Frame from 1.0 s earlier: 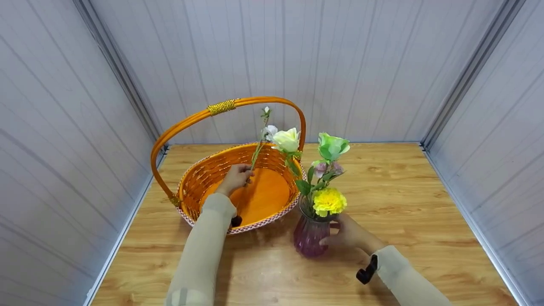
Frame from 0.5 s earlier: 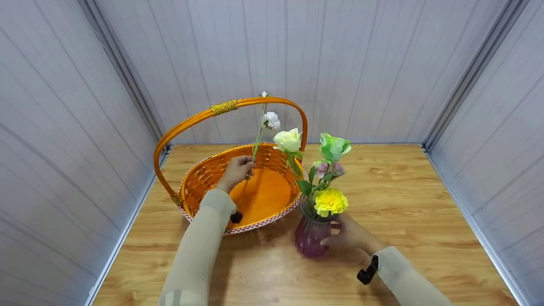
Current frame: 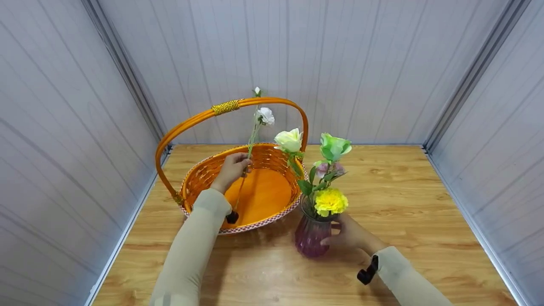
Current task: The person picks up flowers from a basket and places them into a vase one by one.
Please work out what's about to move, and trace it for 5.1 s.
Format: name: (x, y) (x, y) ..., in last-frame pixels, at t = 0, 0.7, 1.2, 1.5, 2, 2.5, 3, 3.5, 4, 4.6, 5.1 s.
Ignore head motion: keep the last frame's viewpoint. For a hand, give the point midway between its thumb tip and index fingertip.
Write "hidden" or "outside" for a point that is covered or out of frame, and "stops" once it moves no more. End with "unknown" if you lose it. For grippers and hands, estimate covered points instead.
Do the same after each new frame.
white flower stem with bud: (253, 139) (251, 138) (251, 145) (245, 149) (235, 154) (237, 158) (245, 161) (239, 155) (232, 152) (225, 153) (212, 148)
left hand: (249, 157) (249, 159) (256, 167) (261, 171) (262, 170) (271, 171) (282, 176) (276, 177) (265, 173) (263, 178) (249, 167)

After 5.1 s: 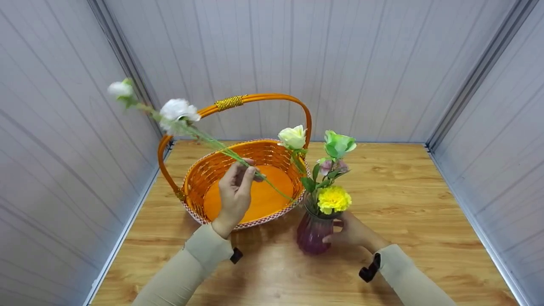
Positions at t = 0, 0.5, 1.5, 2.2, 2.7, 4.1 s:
white flower stem with bud: (215, 144) (222, 142) (266, 141) (303, 132) (309, 135) (310, 160)
left hand: (252, 164) (263, 163) (296, 179) (312, 177) (316, 178) (296, 189)

